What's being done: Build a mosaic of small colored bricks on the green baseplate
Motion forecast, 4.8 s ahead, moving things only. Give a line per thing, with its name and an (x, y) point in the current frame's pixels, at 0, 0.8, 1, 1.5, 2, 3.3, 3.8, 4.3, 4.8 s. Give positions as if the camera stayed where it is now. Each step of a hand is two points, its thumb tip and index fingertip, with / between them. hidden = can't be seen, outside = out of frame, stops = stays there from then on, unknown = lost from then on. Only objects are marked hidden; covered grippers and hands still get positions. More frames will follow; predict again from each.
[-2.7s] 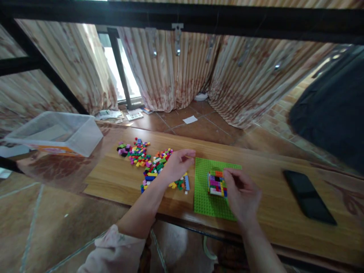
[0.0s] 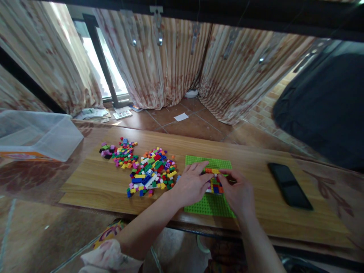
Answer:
long yellow brick: hidden hidden hidden (172, 175) hidden hidden (195, 169) (206, 176) (209, 176)
left hand: (209, 185)/(214, 177) (209, 184)/(214, 178) (206, 180)/(212, 174) (175, 158)/(180, 158) (172, 174)/(178, 173) (198, 170)/(201, 165) (199, 175)/(205, 168) (206, 179)/(212, 179) (209, 179)/(212, 179)
right hand: (220, 174)/(219, 173) (216, 173)/(217, 173) (219, 172)/(218, 172) (225, 169)/(224, 171) (223, 168)/(221, 171) (223, 168)/(221, 168) (223, 168)/(222, 168) (226, 168)/(224, 168) (211, 178)/(208, 174)

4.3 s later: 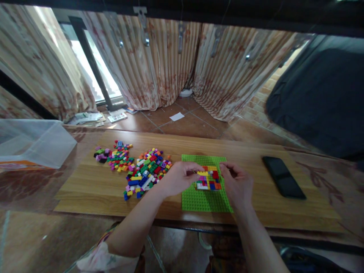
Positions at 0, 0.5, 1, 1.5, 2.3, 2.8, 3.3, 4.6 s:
long yellow brick: (202, 174) (204, 174) (168, 172) hidden hidden hidden hidden hidden
left hand: (202, 177)/(207, 176) (205, 177)/(208, 177) (167, 170)/(172, 171) unknown
right hand: (221, 165)/(219, 165) (207, 176)/(203, 172) (177, 190)/(173, 189) (169, 187)/(165, 185) (165, 186)/(162, 188) stops

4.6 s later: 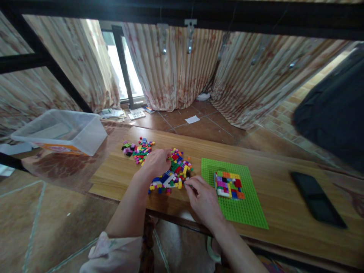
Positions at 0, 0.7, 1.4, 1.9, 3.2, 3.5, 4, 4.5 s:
left hand: (167, 161)/(170, 159) (223, 181)/(230, 179) (240, 190)/(243, 190) stops
right hand: (188, 185)/(183, 187) (258, 168)/(256, 167) (252, 173)/(249, 174) (242, 180)/(238, 183) stops

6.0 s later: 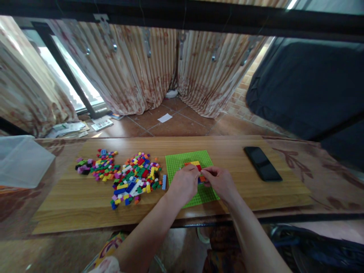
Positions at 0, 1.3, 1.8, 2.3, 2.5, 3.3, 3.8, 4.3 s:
green baseplate with brick mosaic: (191, 177) (196, 178) (199, 178) stops
small dark green brick: hidden hidden hidden hidden hidden (139, 193) (146, 185) (206, 159)
left hand: (197, 175)/(200, 181) (153, 158)/(158, 157) (138, 178)/(145, 176) (139, 164)/(145, 163) (137, 162)/(143, 161) (137, 162)/(142, 162) (143, 162)/(148, 161) (183, 170)/(189, 167)
right hand: (200, 170)/(199, 173) (199, 182)/(195, 162) (194, 174)/(194, 164) (144, 207)/(137, 201) (137, 210)/(130, 206) (142, 196)/(139, 190) (149, 188)/(146, 185) (206, 162)/(205, 158)

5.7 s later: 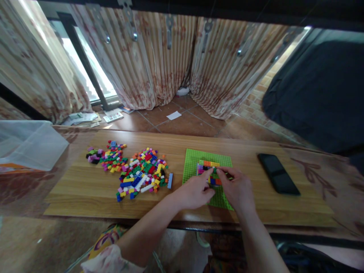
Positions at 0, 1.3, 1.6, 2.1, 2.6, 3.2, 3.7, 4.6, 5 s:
left hand: (213, 193)/(215, 169) (212, 193)/(211, 167) (212, 192)/(210, 168) (211, 190)/(209, 169) (210, 190)/(208, 168) (209, 182)/(215, 175) (211, 184)/(216, 176) (183, 157)/(186, 150) (163, 147)/(166, 141)
right hand: (219, 169)/(216, 170) (214, 169)/(214, 168) (213, 168)/(214, 169) (211, 168)/(212, 168) (211, 167)/(211, 169) (210, 168)/(210, 170) (211, 165)/(212, 167) (215, 165)/(212, 168) (171, 187)/(166, 186)

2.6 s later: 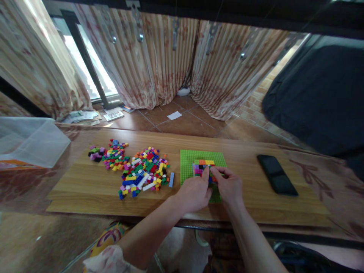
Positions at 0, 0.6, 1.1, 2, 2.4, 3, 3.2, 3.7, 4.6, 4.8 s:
small yellow brick: hidden hidden hidden hidden hidden (159, 183) (161, 180) (178, 166) (208, 179) hidden
left hand: (211, 190)/(208, 168) (210, 181)/(215, 175) (212, 183)/(216, 175) (185, 156)/(188, 149) (165, 147)/(168, 140) (163, 149)/(167, 142) (165, 152)/(168, 144) (180, 163)/(184, 161) (206, 180)/(211, 183) (208, 178)/(213, 182)
right hand: (211, 167)/(212, 169) (211, 168)/(211, 169) (212, 165)/(213, 167) (216, 165)/(213, 167) (173, 186)/(168, 185) (162, 185)/(159, 182) (164, 184)/(160, 181) (182, 169)/(178, 167) (231, 158)/(229, 163) (226, 159)/(225, 163)

